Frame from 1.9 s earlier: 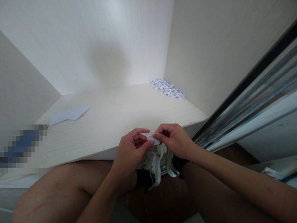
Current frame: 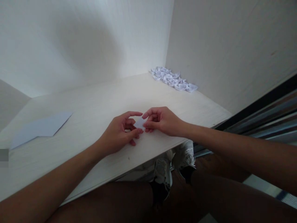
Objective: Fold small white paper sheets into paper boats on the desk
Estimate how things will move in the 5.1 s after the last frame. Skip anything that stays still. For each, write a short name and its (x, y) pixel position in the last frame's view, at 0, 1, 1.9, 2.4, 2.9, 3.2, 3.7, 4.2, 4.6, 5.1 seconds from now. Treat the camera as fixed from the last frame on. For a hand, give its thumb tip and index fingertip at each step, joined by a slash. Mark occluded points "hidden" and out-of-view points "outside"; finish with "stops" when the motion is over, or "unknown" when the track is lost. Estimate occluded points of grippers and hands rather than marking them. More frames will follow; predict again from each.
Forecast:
left hand: (145, 131)/(144, 115) (145, 134)/(143, 119) (145, 133)/(144, 124) (143, 128)/(143, 120) (143, 127)/(142, 117) (143, 128)/(142, 117) (142, 126)/(141, 120) (140, 125)/(141, 122) (141, 125)/(140, 124) (142, 122)/(139, 123)
right hand: (143, 126)/(143, 119) (144, 126)/(145, 120) (146, 131)/(145, 122) (145, 125)/(146, 122) (142, 125)/(143, 120) (145, 126)/(146, 121) (143, 125)/(145, 122) (143, 124)/(145, 120) (144, 122)/(147, 123) (142, 121)/(146, 123)

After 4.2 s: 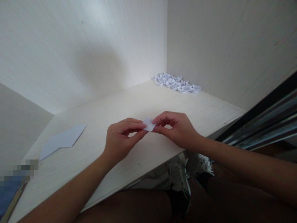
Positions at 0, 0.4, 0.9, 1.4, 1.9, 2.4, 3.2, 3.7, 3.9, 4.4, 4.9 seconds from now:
small folded white paper: (148, 126) (148, 125) (148, 126) (148, 127) (148, 127) (148, 129) (148, 132) (150, 133) (149, 129) (149, 126) (148, 123)
left hand: (147, 130)/(148, 128) (148, 130)/(147, 129) (149, 127)/(146, 128) (148, 127)/(144, 124) (147, 126)/(144, 124) (148, 128)/(145, 123) (148, 129)/(140, 130) (150, 130)/(150, 129) (151, 133)/(149, 127) (150, 131)/(149, 125) (148, 126)/(146, 122)

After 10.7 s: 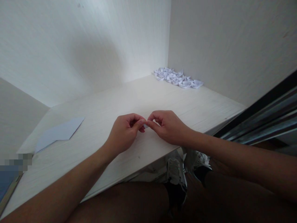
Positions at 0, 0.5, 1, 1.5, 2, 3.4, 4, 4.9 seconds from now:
small folded white paper: (145, 125) (144, 119) (147, 116) (147, 116) (144, 114) (148, 117) (150, 121) (150, 123)
left hand: (146, 119)/(147, 124) (143, 115)/(141, 119) (147, 114)/(148, 113) (145, 112)/(145, 112) (142, 110)/(143, 109) (145, 119)/(144, 112) (148, 123)/(146, 116) (150, 126)/(148, 118)
right hand: (145, 122)/(148, 127) (149, 119)/(153, 119) (149, 117)/(148, 116) (148, 116)/(149, 119) (143, 116)/(147, 120) (150, 117)/(151, 115) (150, 123)/(154, 121) (147, 125)/(152, 125)

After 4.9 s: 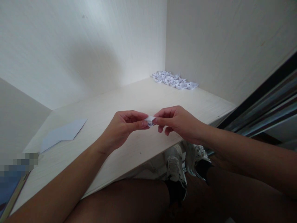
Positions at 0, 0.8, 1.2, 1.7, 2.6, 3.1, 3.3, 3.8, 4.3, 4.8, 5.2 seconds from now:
small folded white paper: (150, 121) (151, 125) (148, 124) (147, 124) (143, 122) (147, 137) (149, 144) (155, 140) (156, 138) (156, 138) (160, 142)
left hand: (150, 124)/(148, 117) (153, 127)/(153, 120) (153, 125)/(149, 120) (152, 123)/(149, 120) (149, 121)/(143, 117) (147, 140)/(146, 128) (149, 145)/(147, 136) (154, 143)/(152, 145) (155, 140)/(151, 142) (157, 143)/(155, 141) (153, 146)/(159, 151)
right hand: (148, 122)/(152, 123) (147, 126)/(152, 128) (148, 123)/(149, 128) (149, 121)/(148, 125) (146, 120)/(144, 122) (153, 138)/(143, 133) (156, 143)/(149, 144) (157, 142)/(163, 142) (158, 141)/(166, 140) (161, 137)/(166, 141) (170, 142)/(168, 146)

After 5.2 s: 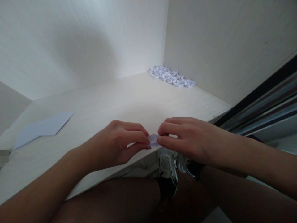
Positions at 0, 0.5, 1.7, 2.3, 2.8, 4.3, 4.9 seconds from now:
small folded white paper: (154, 141) (153, 130) (149, 126) (146, 125) (145, 126) (148, 125) (146, 123)
left hand: (146, 145)/(152, 151) (144, 134)/(149, 137) (145, 129)/(145, 131) (145, 129)/(145, 131) (144, 130)/(145, 133) (148, 128)/(145, 132) (146, 126)/(144, 126)
right hand: (164, 142)/(162, 145) (164, 132)/(157, 134) (154, 129)/(154, 133) (149, 126)/(148, 128) (150, 127)/(146, 129) (153, 130)/(152, 133) (151, 126)/(149, 127)

